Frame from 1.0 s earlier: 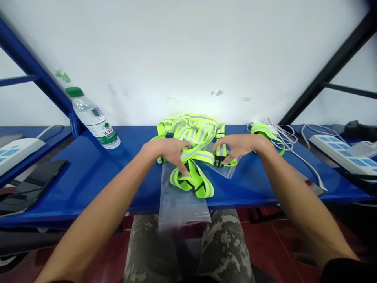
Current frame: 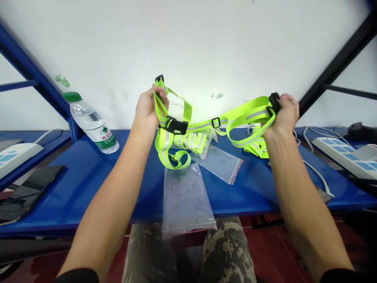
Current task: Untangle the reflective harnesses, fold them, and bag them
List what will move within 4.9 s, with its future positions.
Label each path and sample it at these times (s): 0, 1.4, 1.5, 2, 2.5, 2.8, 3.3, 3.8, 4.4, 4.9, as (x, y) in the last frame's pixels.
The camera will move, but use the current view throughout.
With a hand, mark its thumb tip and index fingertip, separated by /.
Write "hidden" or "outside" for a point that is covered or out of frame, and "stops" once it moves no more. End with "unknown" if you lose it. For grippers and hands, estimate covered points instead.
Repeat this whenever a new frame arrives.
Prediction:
neon yellow reflective harness: (197, 130) (199, 139) (198, 140) (195, 146) (196, 147) (196, 148) (195, 147) (199, 134) (218, 91) (211, 137)
left hand: (162, 87)/(165, 84) (184, 119)/(179, 111) (185, 119)/(180, 111) (192, 127)/(186, 113) (194, 129)/(186, 113) (195, 130)/(185, 112) (197, 130)/(183, 110) (166, 103)/(159, 93) (164, 64)/(156, 62) (167, 116)/(163, 110)

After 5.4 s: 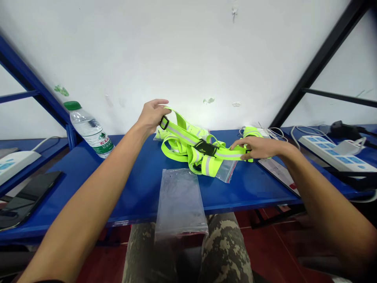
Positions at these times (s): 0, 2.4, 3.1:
neon yellow reflective harness: (199, 148) (226, 52) (205, 147)
left hand: (170, 113)/(169, 104) (143, 49)/(144, 49) (205, 178)/(202, 157)
right hand: (242, 157)/(231, 151) (313, 57)/(303, 37) (236, 166)/(224, 147)

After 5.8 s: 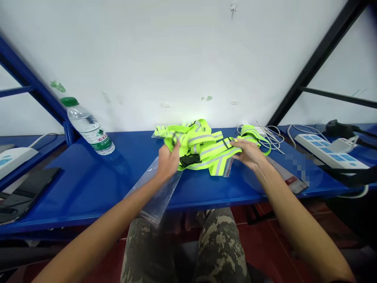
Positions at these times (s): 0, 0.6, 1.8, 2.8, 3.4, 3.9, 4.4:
left hand: (179, 140)/(179, 148) (201, 169)/(197, 156) (189, 162)/(197, 148) (188, 160)/(192, 145) (191, 162)/(197, 147) (211, 176)/(203, 153) (207, 166)/(206, 160)
right hand: (228, 144)/(232, 141) (222, 155)/(227, 150) (231, 156)/(223, 137) unknown

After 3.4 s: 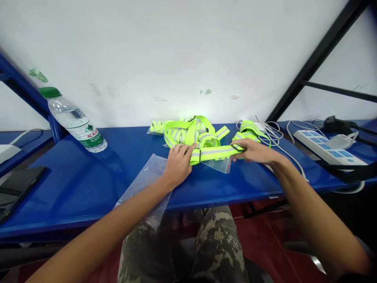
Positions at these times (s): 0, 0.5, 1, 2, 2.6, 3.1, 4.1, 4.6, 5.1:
neon yellow reflective harness: (200, 142) (199, 144) (199, 142) (197, 140) (198, 140) (199, 139) (201, 142) (200, 139) (208, 142)
left hand: (189, 160)/(195, 144) (210, 174)/(202, 150) (206, 164)/(204, 157) (201, 166)/(203, 156) (204, 169)/(203, 155) (207, 160)/(203, 157) (203, 148)/(203, 144) (184, 141)/(175, 139) (207, 132)/(203, 130)
right hand: (229, 161)/(229, 157) (228, 150)/(228, 148) (226, 154)/(225, 145) (206, 171)/(199, 163) (205, 167)/(199, 158) (207, 162)/(205, 152) (207, 164)/(205, 150) (210, 157)/(207, 149) (210, 161)/(208, 151)

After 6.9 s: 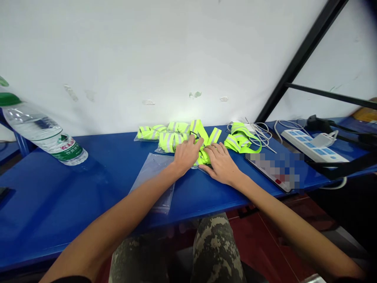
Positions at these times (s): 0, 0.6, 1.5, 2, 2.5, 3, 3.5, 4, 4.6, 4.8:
neon yellow reflective harness: (203, 145) (203, 142) (205, 145) (206, 149) (208, 144) (205, 143) (207, 141) (214, 142) (205, 145) (207, 146)
left hand: (197, 145)/(199, 141) (204, 149)/(198, 145) (204, 138)/(201, 141) (203, 142)/(204, 142) (206, 136)/(203, 137) (201, 130)/(199, 129) (206, 132)/(202, 123) (206, 144)/(209, 127) (205, 151)/(206, 134) (206, 157)/(208, 129)
right hand: (200, 167)/(201, 151) (203, 148)/(203, 149) (208, 137)/(207, 144) (208, 142)/(204, 143) (206, 147)/(205, 141) (206, 132)/(204, 136) (204, 149)/(202, 133) (209, 134)/(209, 130) (203, 148)/(201, 134) (204, 148)/(202, 132)

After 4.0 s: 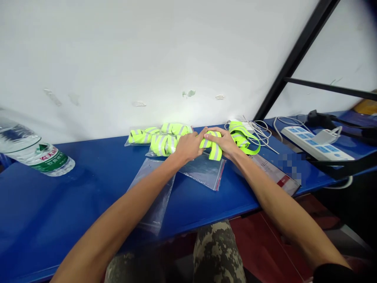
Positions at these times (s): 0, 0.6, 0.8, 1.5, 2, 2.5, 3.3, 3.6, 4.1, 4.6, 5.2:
neon yellow reflective harness: (210, 145) (201, 148) (203, 149) (215, 140) (213, 137) (217, 132) (213, 138) (210, 142) (210, 141) (207, 145) (205, 143)
small clear zip bag with red seal: (204, 171) (204, 171) (204, 171) (204, 171) (201, 159) (195, 143) (185, 140) (185, 125) (187, 112) (185, 105) (182, 104)
left hand: (201, 147)/(205, 128) (200, 155)/(202, 136) (201, 161)/(203, 130) (213, 146)/(205, 135) (207, 160)/(204, 161) (199, 129)/(201, 134) (191, 138)/(195, 134) (193, 131)/(193, 132) (196, 136)/(199, 137) (191, 139)/(195, 140) (188, 138)/(191, 140)
right hand: (204, 136)/(204, 131) (198, 152)/(196, 137) (199, 152)/(197, 134) (208, 139)/(210, 132) (212, 136)/(215, 130) (220, 129)/(218, 126) (216, 137)/(212, 132) (208, 141)/(208, 136) (205, 139)/(210, 132) (202, 144)/(203, 134) (204, 145)/(206, 135)

